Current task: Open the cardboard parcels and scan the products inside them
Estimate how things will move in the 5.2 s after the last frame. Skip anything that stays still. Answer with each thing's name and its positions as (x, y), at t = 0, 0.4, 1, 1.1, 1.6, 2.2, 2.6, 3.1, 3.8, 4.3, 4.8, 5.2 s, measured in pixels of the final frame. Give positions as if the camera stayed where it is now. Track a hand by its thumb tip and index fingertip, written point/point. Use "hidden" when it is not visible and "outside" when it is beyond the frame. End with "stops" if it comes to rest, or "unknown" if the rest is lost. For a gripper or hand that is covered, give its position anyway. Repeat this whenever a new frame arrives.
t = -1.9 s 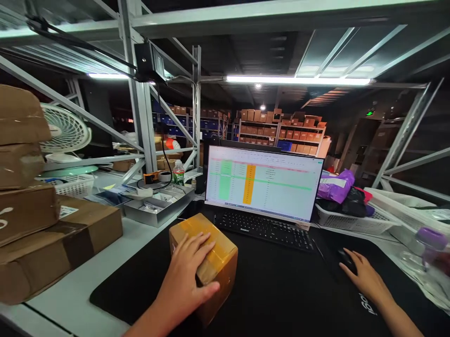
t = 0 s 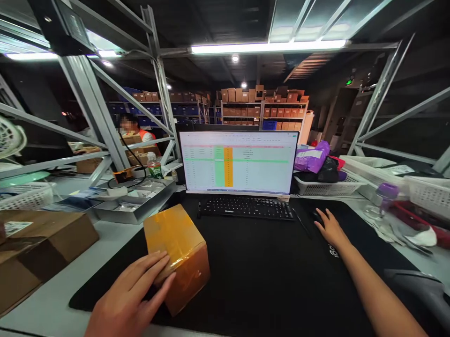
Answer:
small cardboard parcel with yellow tape: (179, 256) (177, 254) (174, 270) (175, 266) (166, 270) (137, 280) (130, 287) (119, 293) (153, 288) (154, 287) (154, 290) (150, 289)
slim black utility knife: (303, 224) (297, 216) (308, 205) (274, 220) (145, 272) (220, 262) (96, 304) (78, 278) (156, 222) (169, 220) (145, 250) (164, 230)
left hand: (166, 279)/(168, 259) (161, 271)/(169, 258) (160, 251)/(164, 245) (158, 246)/(165, 238) (156, 253)/(160, 247) (101, 299)/(113, 294) (103, 311)/(118, 294) (98, 296)/(113, 290) (128, 290)/(137, 265) (128, 261)/(138, 268) (125, 270)/(140, 270) (121, 270)/(135, 273)
right hand: (314, 218)/(314, 209) (309, 231)/(311, 225) (309, 207)/(309, 206) (296, 216)/(293, 205) (230, 261)/(202, 248) (269, 260)/(258, 243) (210, 252)/(200, 254) (155, 248)/(164, 242) (179, 232)/(190, 221) (176, 235)/(190, 221) (183, 236)/(192, 235) (198, 219)/(208, 217)

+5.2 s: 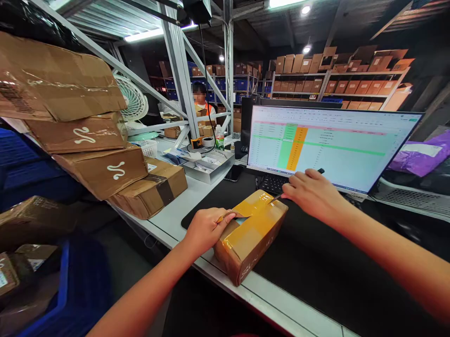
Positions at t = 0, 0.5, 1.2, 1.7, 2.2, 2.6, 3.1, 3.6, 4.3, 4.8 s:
small cardboard parcel with yellow tape: (251, 235) (251, 237) (251, 240) (243, 234) (253, 239) (242, 240) (243, 244) (258, 236) (275, 231) (266, 235)
slim black utility knife: (281, 196) (265, 206) (318, 172) (292, 207) (286, 209) (275, 230) (309, 199) (410, 225) (388, 222) (388, 222)
left hand: (234, 214)/(235, 219) (235, 215)/(235, 220) (230, 210)/(230, 221) (229, 192)/(217, 195) (242, 242)/(228, 218) (231, 230)/(222, 206) (228, 258)/(218, 215) (248, 249)/(241, 215) (265, 255)/(263, 218) (246, 249)/(250, 251)
right hand: (283, 193)/(292, 194) (266, 205)/(276, 203) (298, 183)/(305, 187) (279, 221)/(280, 218) (291, 223)/(286, 235) (291, 227)/(280, 219) (308, 200)/(302, 193) (381, 211)/(388, 206) (283, 230)/(282, 210) (289, 226)/(283, 205)

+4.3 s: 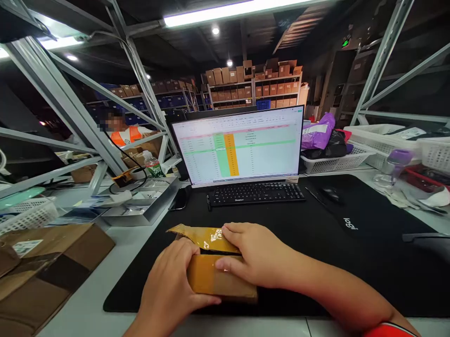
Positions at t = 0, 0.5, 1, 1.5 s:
small cardboard parcel with yellow tape: (214, 264) (205, 273) (218, 268) (209, 265)
left hand: (215, 296)/(197, 255) (186, 307)/(189, 308) (195, 284)/(200, 281) (182, 290)/(176, 242)
right hand: (213, 265)/(218, 233) (228, 249)/(220, 226) (237, 222)/(232, 221) (237, 238)/(247, 249)

